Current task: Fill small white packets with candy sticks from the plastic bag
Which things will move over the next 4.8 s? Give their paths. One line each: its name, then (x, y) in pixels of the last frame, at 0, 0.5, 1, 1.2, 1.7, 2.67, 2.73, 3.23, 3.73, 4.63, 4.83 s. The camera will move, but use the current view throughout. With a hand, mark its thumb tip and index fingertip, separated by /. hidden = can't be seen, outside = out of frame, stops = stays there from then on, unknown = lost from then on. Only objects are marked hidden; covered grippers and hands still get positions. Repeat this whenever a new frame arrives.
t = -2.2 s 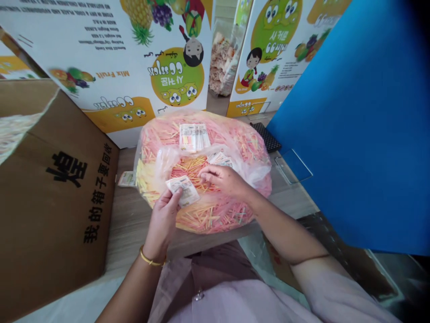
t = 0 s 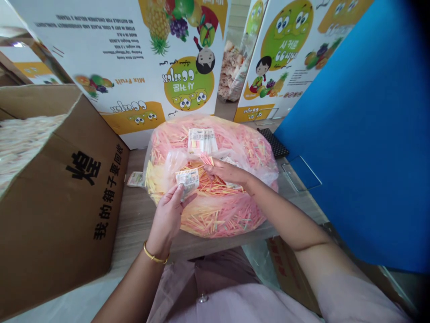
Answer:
small white packet: (187, 182) (195, 176) (201, 175) (203, 177) (204, 177) (204, 177) (205, 177) (203, 174) (206, 176) stops
bunch of pink and yellow candy sticks: (207, 161) (219, 155) (222, 146) (233, 135) (220, 149) (220, 152) (219, 154) (221, 153) (228, 145) (209, 165) (204, 177)
left hand: (186, 183)/(190, 180) (196, 178)/(196, 178) (197, 180)/(201, 177) (199, 182)/(203, 178) (200, 182)/(202, 176) (202, 180)/(203, 175) (202, 179)/(204, 175) (199, 177)/(201, 173) (203, 180)/(206, 177) (202, 178)/(204, 174) (200, 176)/(202, 172)
right hand: (203, 167)/(202, 172) (207, 157)/(207, 161) (210, 147)/(213, 160) (222, 131)/(220, 151) (212, 144)/(208, 157) (212, 148)/(207, 162) (211, 150)/(206, 163) (211, 152)/(210, 159) (216, 142)/(218, 159) (207, 150)/(196, 161) (201, 157)/(196, 164)

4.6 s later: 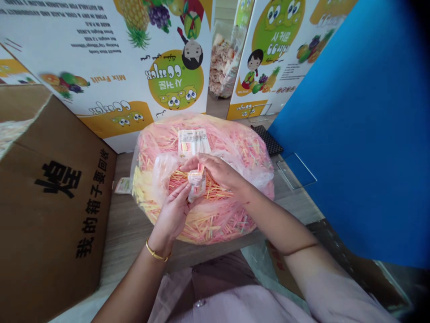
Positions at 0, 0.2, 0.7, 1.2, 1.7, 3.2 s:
small white packet: (196, 185) (195, 184) (194, 185) (195, 171) (188, 144) hidden
bunch of pink and yellow candy sticks: (200, 170) (196, 182) hidden hidden hidden hidden
left hand: (193, 184)/(196, 179) (191, 182)/(193, 177) (192, 186)/(195, 182) (195, 190)/(193, 182) (201, 172)/(193, 155) (190, 183)/(169, 155)
right hand: (197, 154)/(186, 167) (191, 161)/(186, 169) (205, 149)/(195, 159) (194, 164)/(194, 165) (191, 129)/(193, 126) (193, 154)/(191, 133)

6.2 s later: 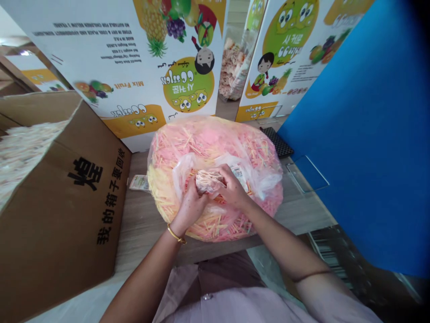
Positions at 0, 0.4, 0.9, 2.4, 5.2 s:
stack of filled white packets: (210, 182) (210, 180) (208, 179) hidden (4, 165)
right hand: (209, 184)/(207, 171) (209, 206)/(211, 162) (199, 195)/(203, 156) unknown

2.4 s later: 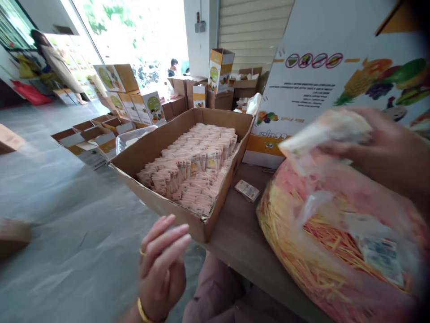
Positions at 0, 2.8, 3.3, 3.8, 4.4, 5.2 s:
large plastic bag of candy sticks: (346, 240) (346, 240) (346, 240) (346, 234) (340, 228) (365, 235)
left hand: (179, 247)/(192, 236) (175, 208)/(171, 191) unknown

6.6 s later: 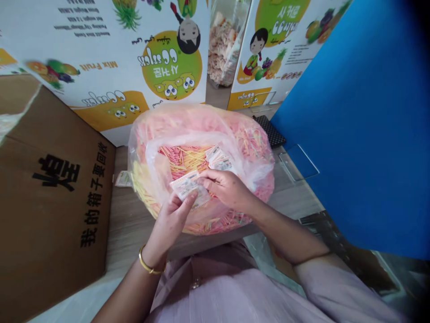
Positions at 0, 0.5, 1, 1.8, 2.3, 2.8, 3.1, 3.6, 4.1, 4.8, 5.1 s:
small white packet: (189, 188) (170, 197) (167, 198) (165, 193) (176, 188) (182, 181) (184, 178) (188, 178) (199, 177) (188, 175) (176, 176)
bunch of yellow candy sticks: hidden hidden hidden hidden hidden (202, 144) (192, 164) (203, 168) (201, 174) hidden hidden
left hand: (194, 192)/(194, 175) (177, 198)/(177, 190) (167, 200)/(168, 189) (163, 196)/(166, 191) (173, 187)/(179, 180) (182, 182)/(187, 182) (184, 182)/(187, 183) (183, 186)/(188, 180) (194, 186)/(196, 176) (183, 181)/(187, 176) (172, 181)/(176, 176)
right hand: (203, 176)/(200, 183) (196, 217)/(197, 215) (202, 189)/(203, 188) (193, 177)/(193, 177) (197, 170)/(193, 169) (199, 152)/(195, 154) (193, 172)/(192, 172) (213, 169)/(209, 170) (210, 176)/(201, 168) (192, 167)/(195, 158) (203, 183)/(202, 182)

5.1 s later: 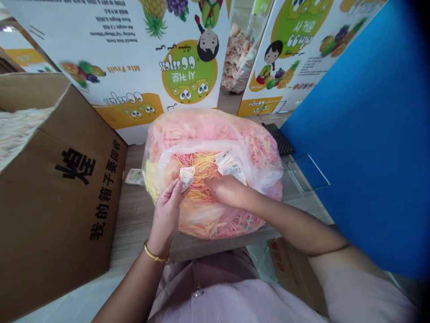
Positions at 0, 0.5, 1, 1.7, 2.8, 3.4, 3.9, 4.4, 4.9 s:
small white packet: (187, 177) (188, 181) (192, 181) (200, 182) (199, 186) (198, 185) (196, 184) (194, 181) (201, 138)
bunch of pink candy sticks: hidden (214, 160) (211, 154) (216, 151) (201, 174) hidden hidden hidden hidden
left hand: (183, 181)/(186, 177) (185, 183)/(189, 180) (188, 184)/(192, 181) (197, 187)/(200, 181) (194, 181)/(199, 178) (201, 190)/(201, 178) (200, 190)/(203, 182) (200, 188)/(201, 181) (194, 178)/(192, 160)
right hand: (211, 185)/(209, 185) (208, 154)/(207, 160) (205, 149)/(208, 157) (218, 139)/(214, 166) (196, 155)/(181, 164) (194, 172)/(184, 163) (191, 183)/(189, 176) (194, 178)/(188, 175) (199, 131)/(199, 132)

